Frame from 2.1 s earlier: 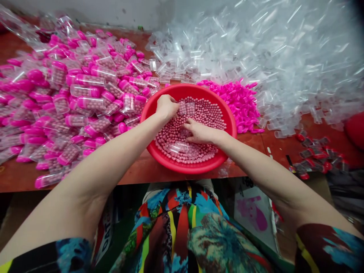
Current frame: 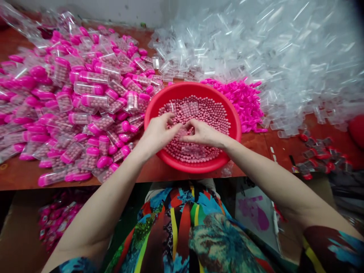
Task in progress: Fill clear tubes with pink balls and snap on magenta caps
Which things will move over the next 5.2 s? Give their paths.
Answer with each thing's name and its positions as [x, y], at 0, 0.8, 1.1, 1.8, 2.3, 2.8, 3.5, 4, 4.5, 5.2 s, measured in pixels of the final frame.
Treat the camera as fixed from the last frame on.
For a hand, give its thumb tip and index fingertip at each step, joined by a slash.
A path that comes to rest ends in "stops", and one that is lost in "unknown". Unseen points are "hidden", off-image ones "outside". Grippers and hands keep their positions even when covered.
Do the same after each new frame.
clear plastic tube: [196, 152] [196, 152] [196, 152] [196, 152] [196, 152] [196, 152] [196, 152] [196, 152] [197, 149] [187, 129]
clear plastic tube: [185, 149] [185, 149] [185, 149] [185, 149] [189, 128] [185, 123] [165, 117] [172, 113] [178, 119] hidden
clear plastic tube: [182, 130] [172, 110] stops
left hand: [180, 124]/[179, 119] [176, 119]/[175, 114] [164, 111]/[163, 107] [167, 112]/[167, 108] [185, 128]/[187, 127] [187, 129]/[190, 118] [162, 108]/[164, 106] [161, 106]/[164, 106] [165, 107]/[166, 107] [186, 132]/[188, 126]
right hand: [179, 140]/[183, 131] [192, 130]/[190, 128] [175, 138]/[172, 138] [194, 124]/[194, 111] [187, 135]/[184, 123] [187, 121]/[187, 120] [176, 144]/[171, 143] [173, 121]/[179, 112] [200, 151]/[197, 156] [193, 136]/[186, 131]

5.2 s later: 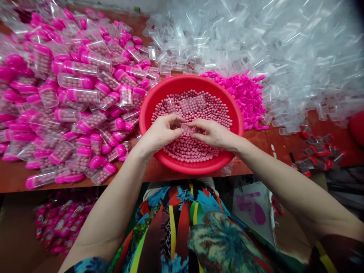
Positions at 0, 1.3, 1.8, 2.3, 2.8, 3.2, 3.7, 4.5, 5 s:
clear plastic tube: [187, 130] [202, 131] [180, 124] [191, 129] [210, 139] [214, 144] [208, 132] [237, 143] [228, 146]
magenta flip cap: hidden hidden hidden hidden hidden hidden hidden [249, 129] [216, 128]
left hand: [185, 131]/[187, 124] [197, 130]/[197, 128] [173, 119]/[175, 115] [193, 134]/[192, 126] [204, 133]/[206, 132] [204, 135]/[206, 133] [197, 123]/[202, 120] [221, 138]/[219, 130] [225, 137]/[219, 132]
right hand: [193, 134]/[185, 130] [200, 132]/[191, 116] [190, 137]/[186, 140] [186, 135]/[189, 125] [210, 135]/[201, 123] [206, 142]/[202, 136] [239, 129]/[230, 126] [252, 135]/[251, 129] [226, 135]/[221, 132]

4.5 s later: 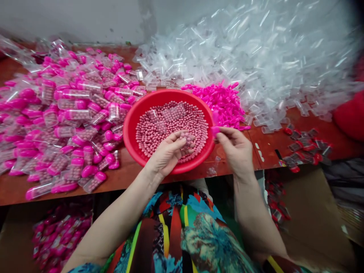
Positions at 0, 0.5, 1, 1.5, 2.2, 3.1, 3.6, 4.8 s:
clear plastic tube: [188, 141] [181, 144] [181, 145] [181, 145] [183, 146] [182, 148] hidden hidden
clear plastic tube: hidden hidden hidden hidden hidden hidden [160, 126] [185, 141]
magenta flip cap: [215, 130] [182, 131] [181, 133] [181, 134] [188, 136] [181, 137] hidden hidden
right hand: [217, 135]/[217, 130] [191, 137]/[187, 135] [190, 140]/[181, 139] [189, 139]/[184, 135] [195, 127]/[188, 123] [179, 154]/[182, 130] [163, 130]/[161, 124] [225, 135]/[221, 135]

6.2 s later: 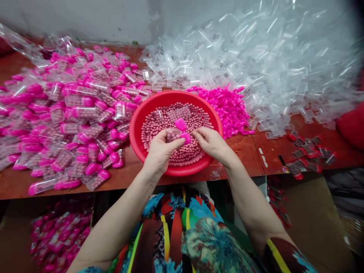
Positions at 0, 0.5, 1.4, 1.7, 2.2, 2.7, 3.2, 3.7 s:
clear plastic tube: [175, 136] [169, 139] [168, 136] [169, 136] [175, 139] [173, 141] [180, 150] [181, 145]
magenta flip cap: [185, 138] [180, 137] [176, 135] [177, 132] [177, 128] [174, 131] [188, 143] [183, 133]
magenta flip cap: [181, 124] [177, 126] [189, 123] hidden hidden hidden [170, 133] [170, 133]
left hand: [190, 141]/[181, 135] [182, 140]/[174, 136] [182, 141]/[173, 138] [181, 141]/[174, 136] [182, 138]/[184, 135] [179, 137]/[181, 136] [187, 144]/[189, 147] [182, 138]/[182, 143]
right hand: [191, 138]/[189, 142] [190, 139]/[186, 139] [192, 132]/[192, 128] [181, 140]/[180, 134] [184, 131]/[180, 130] [182, 138]/[176, 137] [192, 118]/[179, 126] [175, 148]/[179, 125]

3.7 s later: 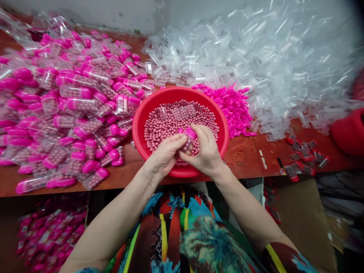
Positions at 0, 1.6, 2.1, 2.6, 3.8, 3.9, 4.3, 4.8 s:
clear plastic tube: [188, 145] [155, 115] hidden hidden hidden hidden hidden hidden
clear plastic tube: [164, 111] hidden [159, 110] [163, 116] [181, 145] [181, 145] [159, 128] [165, 129]
magenta flip cap: [191, 133] [154, 102] hidden hidden hidden hidden hidden hidden
magenta flip cap: [181, 131] [181, 131] [181, 131] [181, 131] [181, 131] [181, 131] [181, 131] [183, 117]
left hand: [191, 138]/[190, 143] [152, 109]/[156, 107] [156, 122]/[157, 117] [164, 123]/[162, 118] [184, 141]/[189, 137] [184, 141]/[189, 138] [160, 126]/[159, 122] [169, 137]/[167, 124]
right hand: [181, 147]/[188, 124] [184, 135]/[189, 115] [161, 115]/[165, 108] [165, 126]/[164, 106] [189, 142]/[186, 141] [189, 141]/[186, 140] [190, 132]/[186, 134] [184, 122]/[187, 121]

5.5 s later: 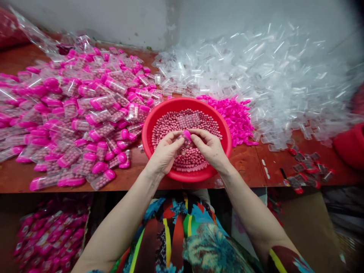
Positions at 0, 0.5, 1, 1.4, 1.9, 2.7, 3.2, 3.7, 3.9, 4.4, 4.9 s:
clear plastic tube: [183, 143] [182, 146] [189, 153] [188, 150] hidden hidden hidden hidden hidden hidden hidden
clear plastic tube: [194, 119] [194, 119] [194, 119] [194, 119] [196, 119] [185, 137] [193, 145] [208, 149] [209, 149] [210, 149] [202, 149]
magenta flip cap: [187, 135] [183, 139] [199, 148] [195, 145] hidden hidden hidden hidden hidden hidden hidden
magenta flip cap: hidden hidden hidden hidden hidden hidden hidden hidden [230, 146] [218, 141] [206, 143]
left hand: [188, 138]/[186, 134] [187, 140]/[186, 138] [197, 148]/[197, 148] [196, 149]/[195, 149] unknown
right hand: [190, 136]/[187, 131] [189, 145]/[180, 142] [206, 114]/[180, 121] [196, 121]/[182, 120] [197, 120]/[193, 121] [185, 127]/[186, 133] [205, 147]/[203, 144] [223, 149]/[221, 145] [222, 152]/[222, 149] [224, 143]/[217, 138] [209, 147]/[202, 141]

